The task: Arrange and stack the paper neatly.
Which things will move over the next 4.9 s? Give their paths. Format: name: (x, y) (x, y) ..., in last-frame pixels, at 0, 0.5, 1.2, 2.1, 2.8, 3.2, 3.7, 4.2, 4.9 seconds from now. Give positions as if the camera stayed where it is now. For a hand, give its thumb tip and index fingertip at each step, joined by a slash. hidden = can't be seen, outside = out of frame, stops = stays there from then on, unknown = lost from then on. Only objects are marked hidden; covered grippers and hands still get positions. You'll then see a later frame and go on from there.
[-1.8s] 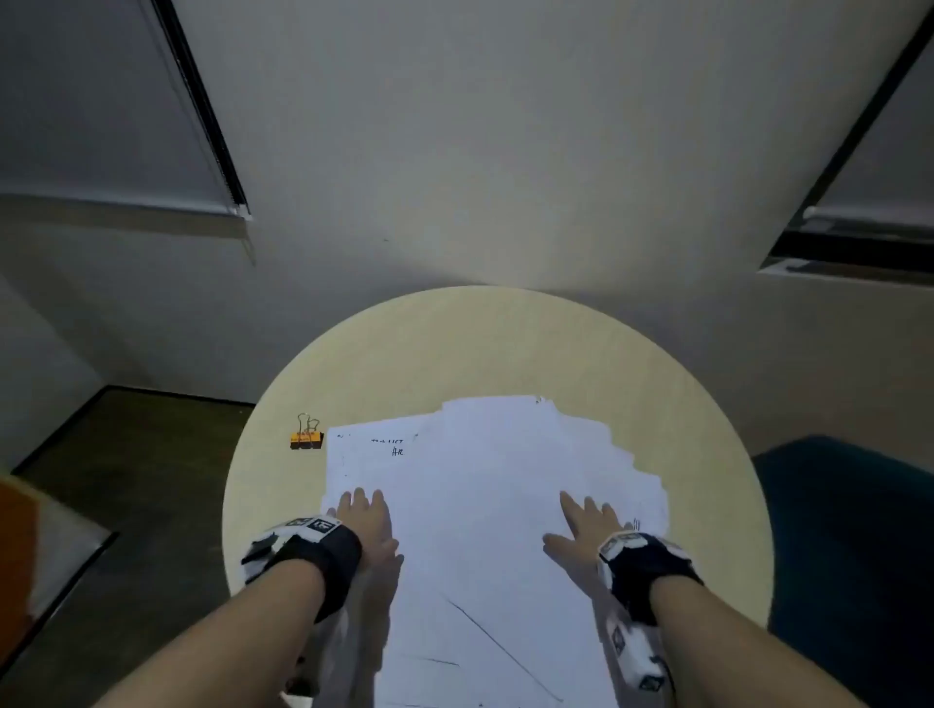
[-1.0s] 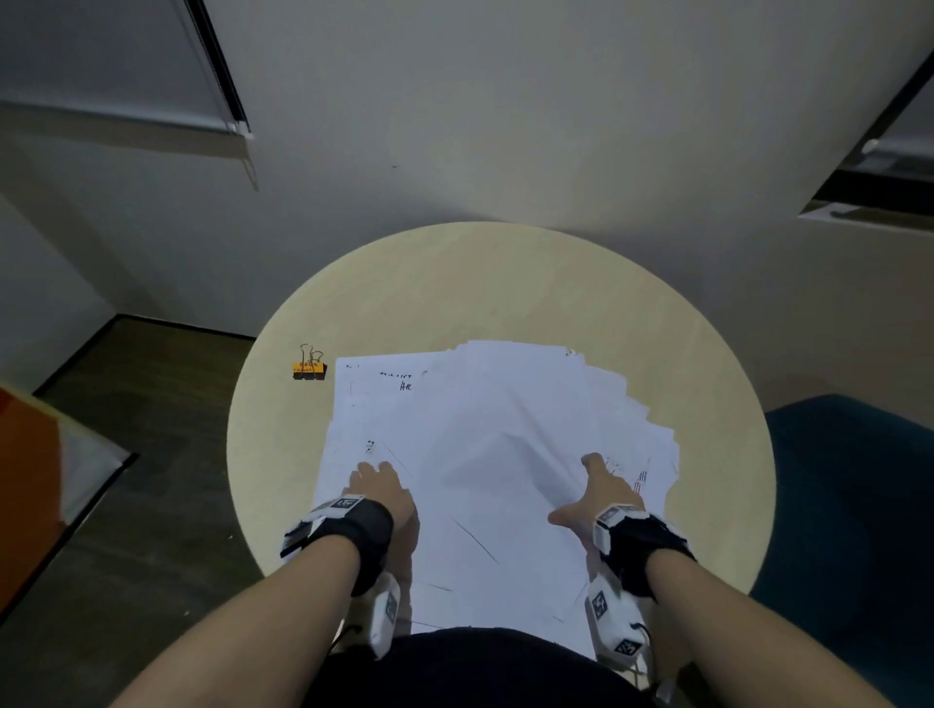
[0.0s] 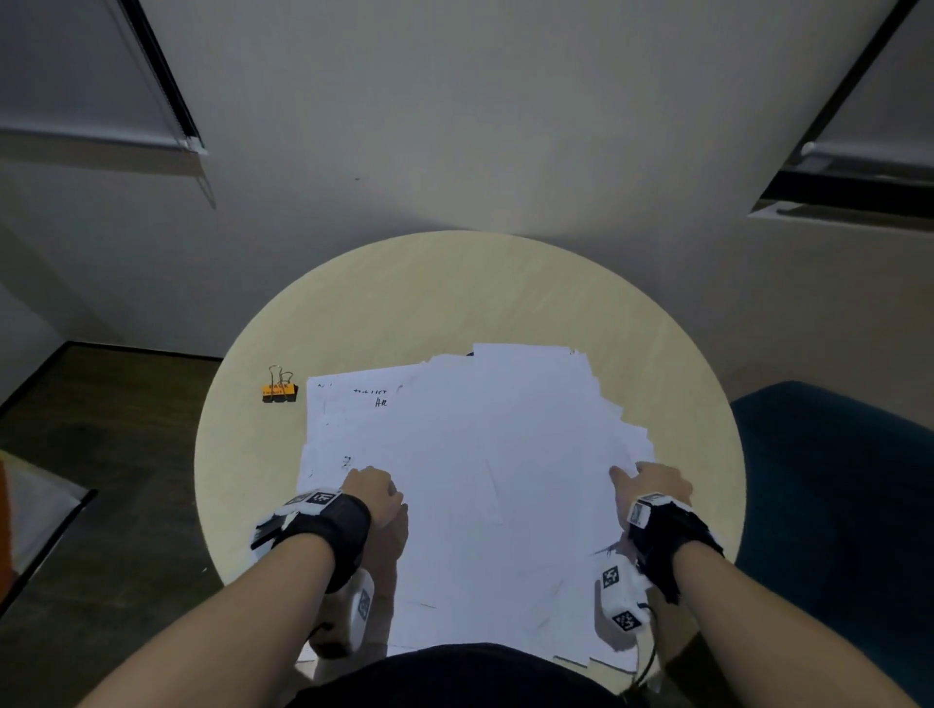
stack of printed sheets: (504, 467) (502, 451) (449, 419) (468, 345) (413, 370) (332, 477) (327, 506) (348, 464) (321, 518)
white printed sheet: hidden hidden hidden hidden hidden (468, 486) (508, 400) (347, 506) hidden
left hand: (396, 485)/(389, 492) (410, 462)/(401, 480) (435, 396)/(442, 383) (399, 338)/(397, 319) (353, 384)/(352, 397) (270, 494)/(263, 500) (263, 524)/(257, 526) (308, 453)/(320, 475) (269, 513)/(260, 519)
right hand: (615, 470)/(634, 475) (583, 454)/(610, 465) (497, 429)/(508, 390) (524, 351)/(533, 337) (494, 389)/(512, 361) (511, 517)/(531, 469) (569, 417)/(558, 426) (354, 518)/(366, 534) (481, 526)/(488, 433)

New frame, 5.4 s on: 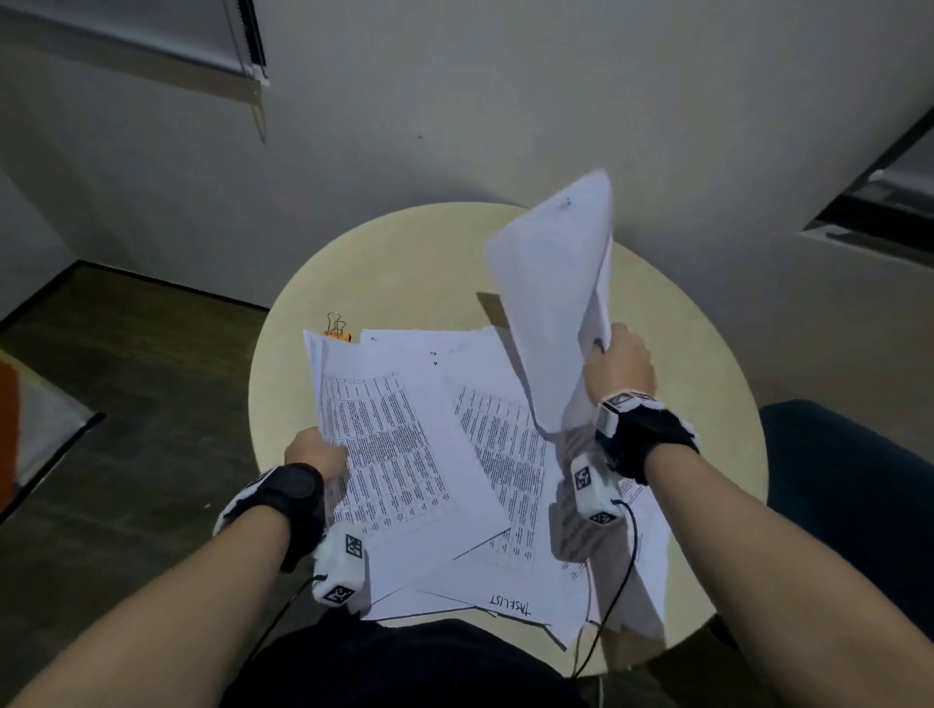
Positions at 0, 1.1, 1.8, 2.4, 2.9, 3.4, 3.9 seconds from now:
stack of printed sheets: (391, 460) (489, 353) (523, 316) (525, 348) (505, 350) (383, 432) (389, 422)
printed sheet marked HR: (558, 299) (502, 334) (536, 297) (540, 330) (528, 335) (399, 418) (406, 404)
printed sheet marked TASKLIST: (504, 474) (504, 474) (504, 474) (504, 474) (504, 474) (504, 474) (592, 389)
left hand: (339, 453)/(332, 460) (427, 344)/(436, 338) (481, 301)/(477, 275) (479, 349)/(476, 325) (451, 364)/(457, 357) (334, 452)/(321, 455) (339, 434)/(333, 432)
right hand: (602, 345)/(603, 344) (549, 364)/(570, 339) (575, 315)/(576, 317) (568, 363)/(572, 355) (576, 378)/(580, 384) (514, 479)/(581, 454) (609, 432)/(613, 437)

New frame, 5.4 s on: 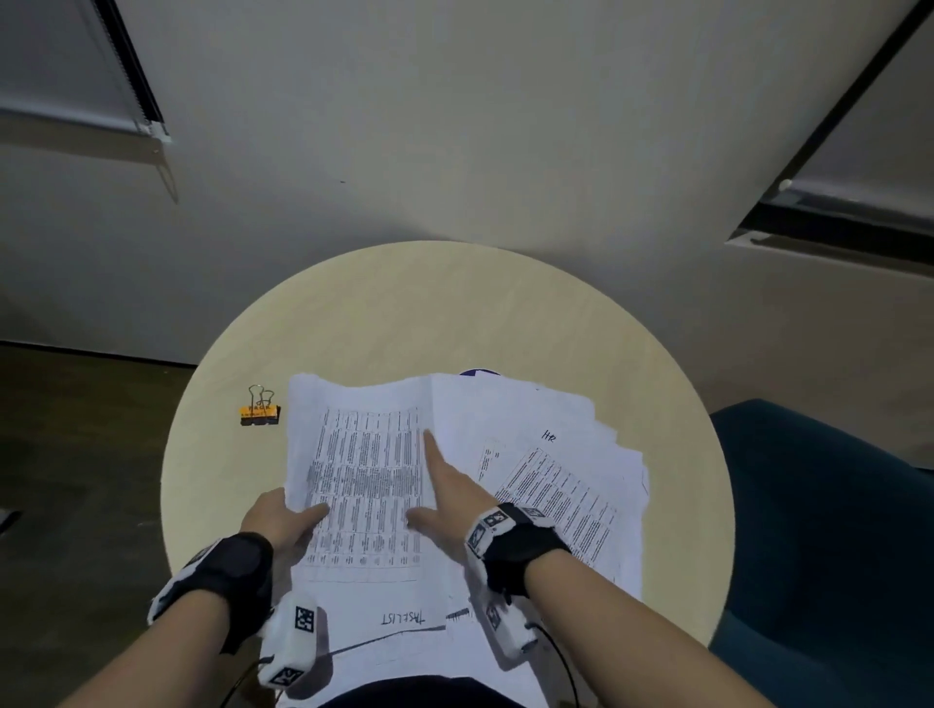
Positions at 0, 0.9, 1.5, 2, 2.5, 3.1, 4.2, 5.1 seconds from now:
stack of printed sheets: (365, 496) (327, 507) (337, 516) (343, 518) (346, 517) (385, 513) (444, 361) (464, 392)
printed sheet marked TASKLIST: (368, 496) (318, 510) (325, 528) (330, 534) (331, 526) hidden hidden hidden
pair of printed table sheets: (555, 504) (465, 491) (491, 507) (531, 432) (605, 377) (402, 504) hidden hidden
left hand: (326, 511)/(304, 525) (278, 530)/(262, 542) (289, 545)/(277, 548) (291, 540)/(280, 540) (281, 505)/(282, 532) (335, 470)/(339, 521) (397, 374)/(384, 347) (397, 355)/(392, 310)
right hand: (404, 512)/(428, 429) (491, 488)/(510, 475) (532, 525)/(560, 514) (573, 442)/(596, 438) (631, 416)/(638, 429) (461, 491)/(470, 470) (522, 353)/(529, 352) (543, 358)/(526, 356)

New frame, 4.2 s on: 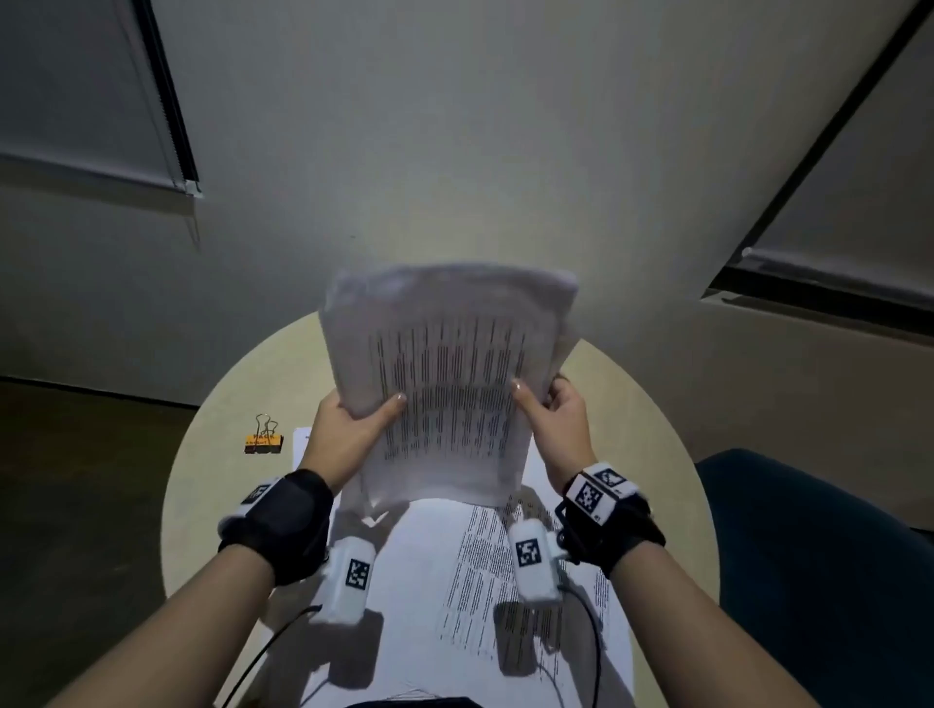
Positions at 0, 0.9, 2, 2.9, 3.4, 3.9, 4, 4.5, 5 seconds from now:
stack of printed sheets: (445, 387) (462, 417) (448, 445) (450, 375) (437, 425) (367, 512) (357, 524) (363, 527) (367, 529)
printed table sheet: (496, 584) (496, 584) (496, 584) (496, 584) (496, 584) (496, 584) (515, 560) (514, 536) (556, 524)
left hand: (403, 397)/(392, 373) (402, 381)/(400, 341) (364, 453)/(357, 442) (403, 347)/(387, 322) (399, 422)/(392, 406) (310, 532)/(300, 544) (302, 553)/(294, 567) (307, 554)/(299, 565) (308, 554)/(302, 563)
right hand: (514, 382)/(521, 380) (533, 387)/(517, 386) (519, 453)/(531, 441) (523, 369)/(518, 367) (488, 428)/(486, 434) (529, 536)/(564, 520) (541, 562)/(615, 573) (528, 572)/(591, 541) (598, 540)/(613, 557)

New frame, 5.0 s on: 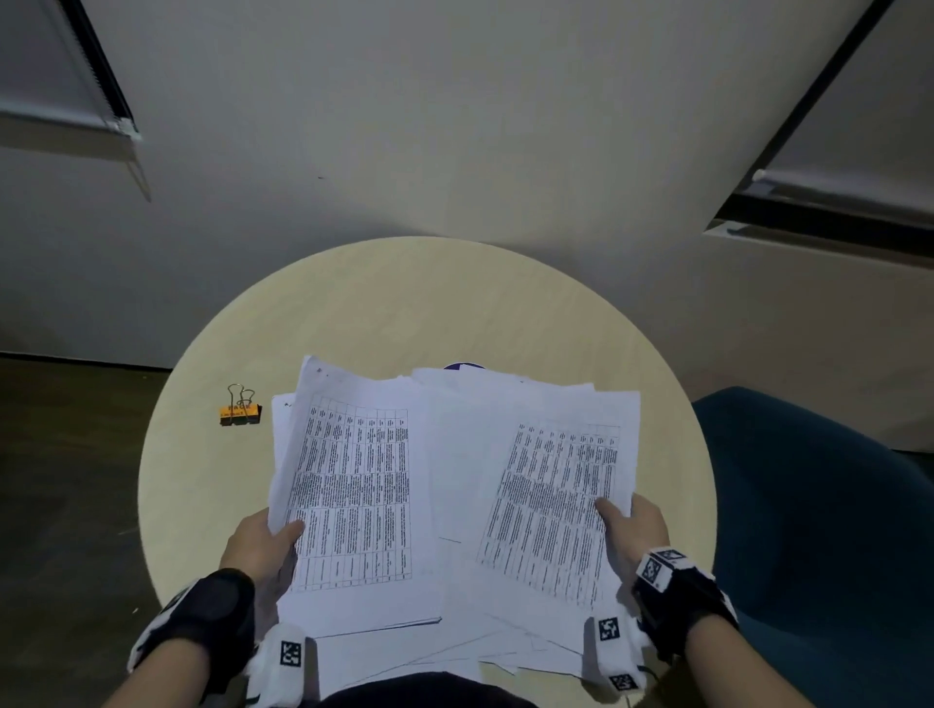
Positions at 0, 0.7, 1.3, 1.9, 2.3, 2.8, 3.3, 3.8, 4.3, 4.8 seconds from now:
stack of printed sheets: (358, 496) (341, 501) (367, 507) (357, 513) (361, 512) (341, 500) (315, 474) (378, 516) (394, 455) (404, 334)
printed table sheet: (552, 508) (451, 518) (364, 507) (359, 521) (362, 524) (337, 514) (313, 480) hidden hidden hidden
printed sheets marked IT Logs and HR: (467, 474) (467, 474) (467, 474) (505, 448) (518, 392) (480, 472) (456, 463) (393, 510) (395, 454) (403, 357)
left hand: (297, 526)/(292, 536) (315, 528)/(307, 539) (299, 525)/(303, 522) (300, 547)/(309, 542) (303, 549)/(320, 538) (307, 547)/(319, 535) (303, 545)/(312, 530) (331, 536)/(331, 526) (336, 464)/(343, 445) (362, 388)/(358, 372)
right hand: (595, 494)/(610, 508) (494, 465)/(501, 463) (500, 585)/(512, 482) (578, 490)/(562, 483) (570, 412)/(554, 433) (524, 522)/(550, 533) (524, 511)/(546, 517) (456, 519)/(477, 492) (465, 467)/(488, 450) (459, 368)/(466, 359)

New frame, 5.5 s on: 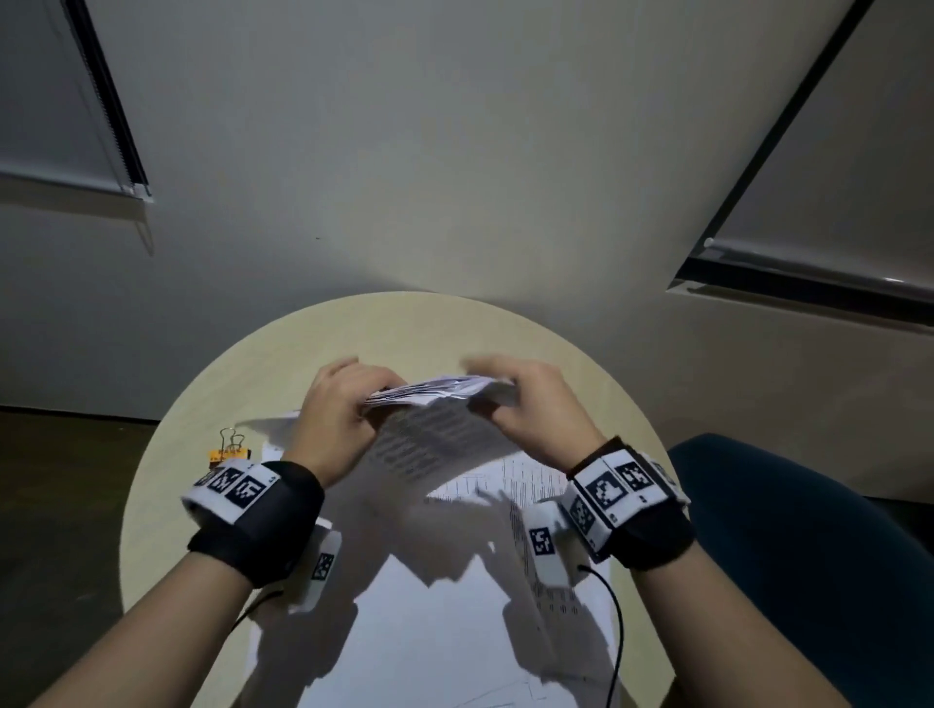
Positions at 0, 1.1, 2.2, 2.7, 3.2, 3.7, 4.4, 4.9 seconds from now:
stack of printed sheets: (435, 423) (425, 458) (477, 372) (428, 442) (268, 557) (280, 585) (320, 538) (272, 568)
white printed sheet: (430, 628) (430, 628) (430, 628) (430, 628) (430, 628) (418, 590) (424, 472) (285, 519)
left hand: (407, 396)/(402, 404) (332, 466)/(326, 448) (342, 433)/(290, 399) (389, 486)/(378, 469) (207, 582)/(194, 610) (224, 599)/(210, 622) (266, 562)/(258, 587) (256, 543)/(252, 589)
right hand: (472, 400)/(463, 363) (507, 495)/(514, 478) (504, 404)/(522, 429) (459, 485)/(479, 494) (452, 602)/(447, 497) (452, 604)/(444, 490) (532, 454)/(530, 444) (359, 646)/(343, 569)

